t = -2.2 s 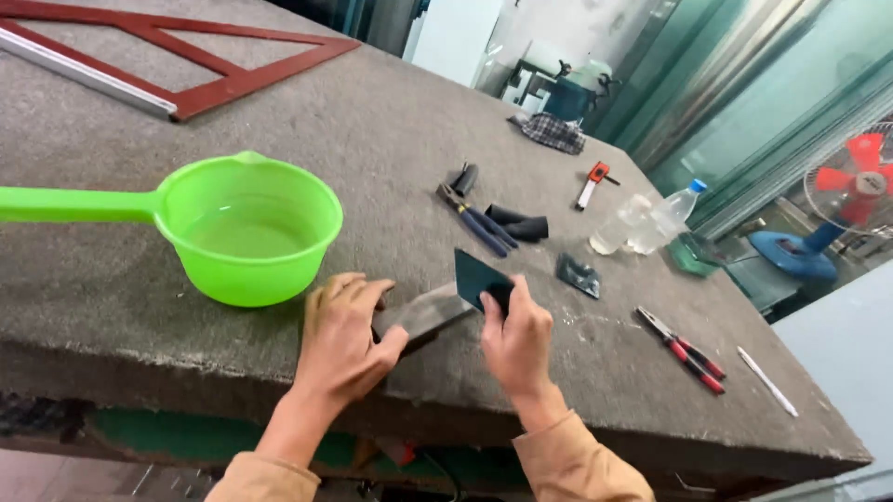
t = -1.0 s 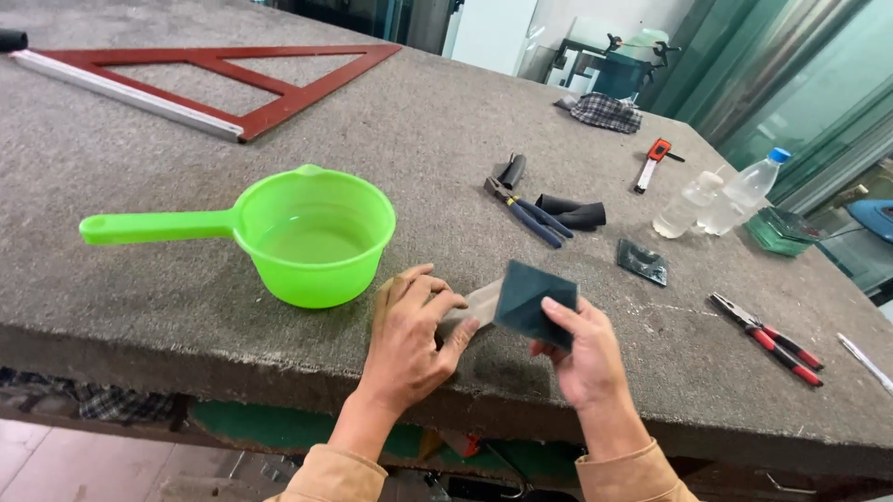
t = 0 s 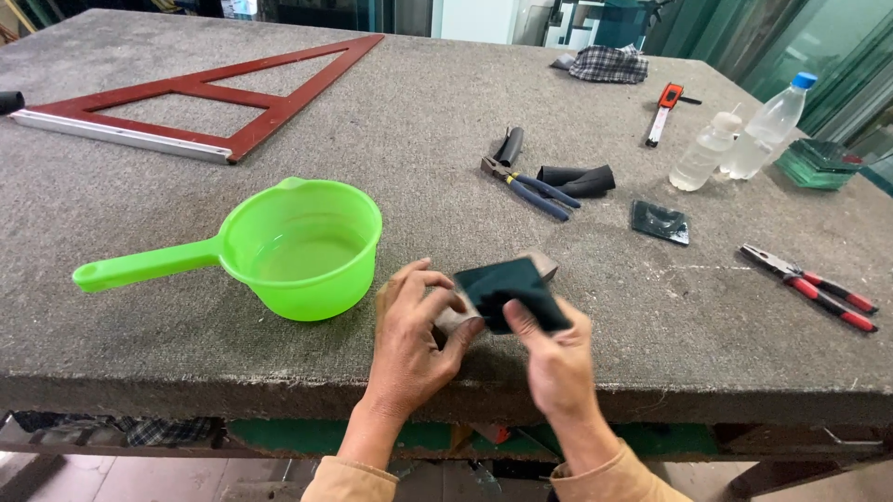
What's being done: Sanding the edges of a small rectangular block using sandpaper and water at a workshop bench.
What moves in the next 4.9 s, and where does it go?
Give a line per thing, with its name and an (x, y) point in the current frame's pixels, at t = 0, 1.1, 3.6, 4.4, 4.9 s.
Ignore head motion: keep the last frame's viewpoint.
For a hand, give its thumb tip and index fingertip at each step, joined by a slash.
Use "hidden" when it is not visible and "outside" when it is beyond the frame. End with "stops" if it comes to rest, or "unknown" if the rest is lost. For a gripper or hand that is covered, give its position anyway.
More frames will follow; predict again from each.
small dark green glass square: (511, 296) (523, 281) (538, 232) (519, 273) (550, 254)
left hand: (480, 320)/(460, 312) (475, 341)/(457, 299) unknown
right hand: (512, 309)/(501, 289) (511, 277)/(522, 293) (545, 256)/(544, 238) (505, 279)/(511, 270) (514, 270)/(529, 299)

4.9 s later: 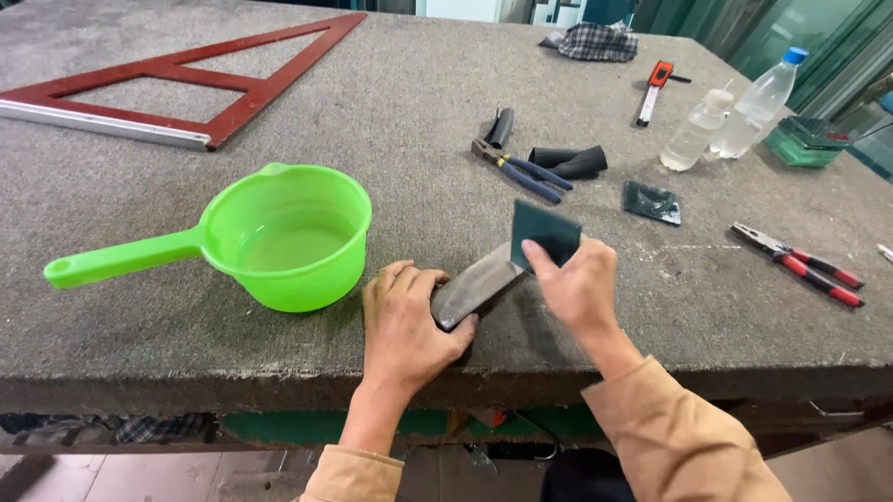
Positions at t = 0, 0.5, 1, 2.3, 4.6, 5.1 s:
small dark green glass square: (544, 237) (551, 236) (291, 191) (517, 273) (482, 329) (493, 336)
right hand: (509, 253)/(524, 282) (528, 251)/(544, 270) (304, 199)/(317, 201) (511, 292)/(518, 276) (520, 311)/(489, 295) (528, 321)/(506, 302)

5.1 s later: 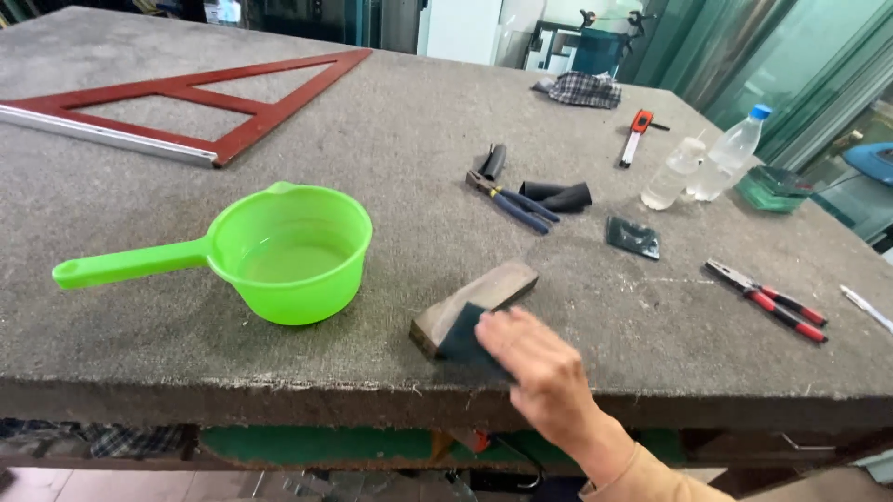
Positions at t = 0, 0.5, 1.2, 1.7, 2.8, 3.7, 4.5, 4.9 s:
small dark green glass square: (477, 346) (562, 306) (514, 446) (508, 480) (487, 336) (506, 278) (302, 234) (432, 210)
right hand: (512, 332)/(490, 314) (563, 321)/(552, 298) (517, 439)/(507, 430) (505, 463)/(488, 455) (527, 316)/(487, 299) (541, 300)/(497, 267) (327, 229)/(289, 218) (461, 221)/(421, 203)

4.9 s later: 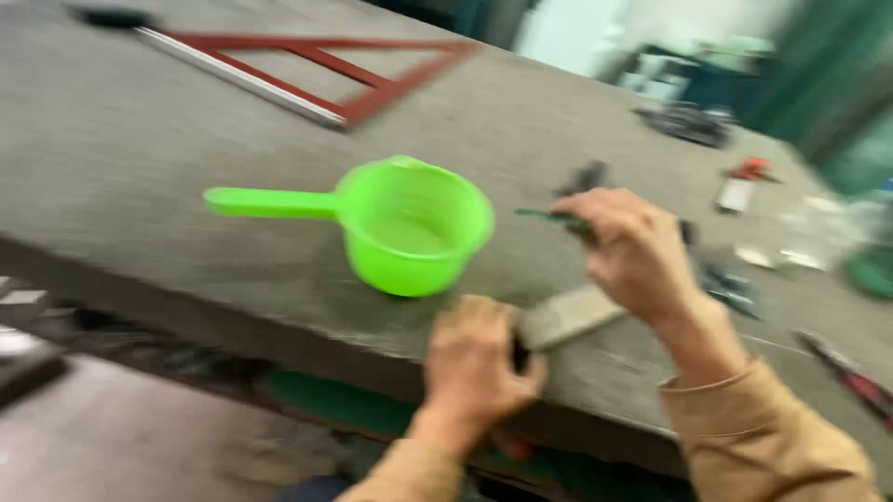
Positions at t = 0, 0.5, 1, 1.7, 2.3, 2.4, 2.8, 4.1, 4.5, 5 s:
small dark green glass square: (558, 219) (598, 316) (576, 336) (563, 362) (588, 319) (572, 358) (628, 309) (590, 344) (604, 329) (597, 330)
left hand: (537, 360)/(513, 329) (545, 358)/(513, 320) (538, 360)/(513, 321) (533, 361)/(509, 308) (537, 362)/(514, 299) (548, 362)/(515, 309) (539, 363)/(514, 304) (540, 357)/(516, 311) (538, 361)/(515, 306) (540, 360)/(516, 304)
right hand: (583, 236)/(550, 210) (634, 358)/(592, 315) (621, 349)/(586, 312) (609, 357)/(579, 325) (629, 351)/(586, 313) (608, 383)/(569, 336) (629, 305)/(647, 289) (641, 370)/(586, 327) (632, 360)/(594, 330) (640, 366)/(596, 322)

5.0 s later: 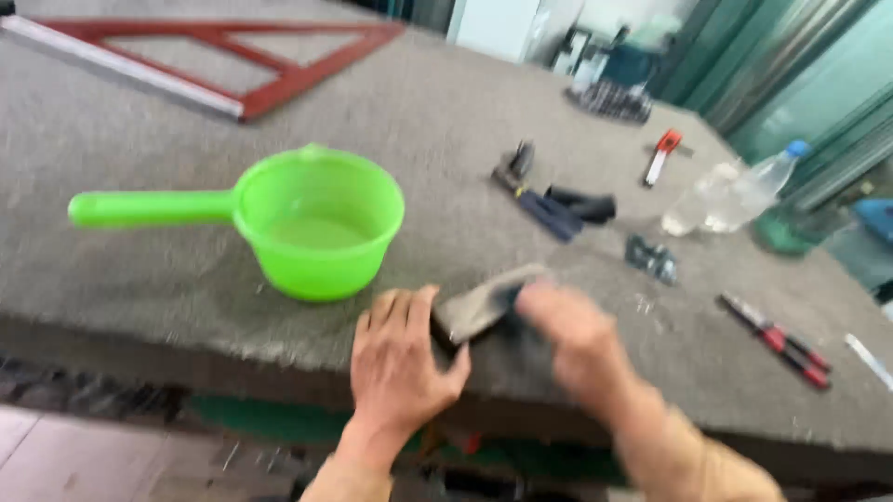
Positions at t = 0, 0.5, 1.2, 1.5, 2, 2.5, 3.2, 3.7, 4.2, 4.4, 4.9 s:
small dark green glass square: (522, 315) (510, 338) (527, 299) (503, 338) (559, 485) outside outside outside (545, 310) (560, 294) (528, 324)
left hand: (466, 352)/(437, 297) (474, 356)/(441, 288) (478, 360)/(438, 291) (473, 365)/(438, 300) (466, 454)/(470, 443) outside/(512, 486) outside/(500, 461) outside/(499, 463) (478, 365)/(462, 296) (468, 363)/(450, 310) (467, 361)/(449, 313)
right hand: (566, 347)/(519, 308) (543, 335)/(511, 314) (532, 339)/(503, 315) (545, 351)/(507, 319) (579, 458)/(557, 450) (517, 498)/(505, 500) (508, 499)/(488, 491) outside/(489, 488) (541, 309)/(542, 310) (547, 298)/(556, 298) (521, 314)/(528, 323)

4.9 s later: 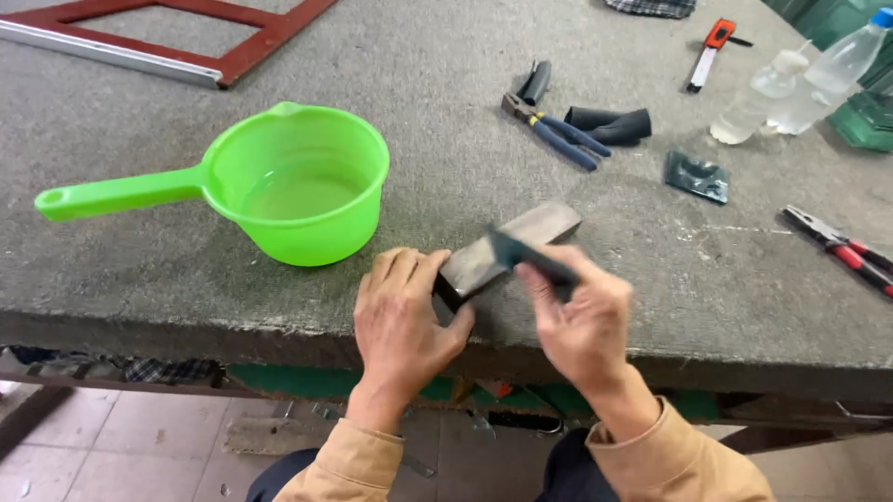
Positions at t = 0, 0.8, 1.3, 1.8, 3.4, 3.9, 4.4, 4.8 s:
small dark green glass square: (532, 261) (558, 230) (592, 218) (623, 197) hidden hidden (533, 232) (518, 252)
left hand: (472, 307)/(446, 258) (473, 306)/(445, 256) (470, 303)/(444, 256) (468, 308)/(442, 258) (443, 272)/(446, 254) (445, 269)/(442, 250) (451, 306)/(435, 281) (464, 303)/(440, 258)
right hand: (524, 250)/(531, 259) (552, 231)/(561, 244) (596, 203)/(606, 202) (626, 187)/(627, 191) unknown

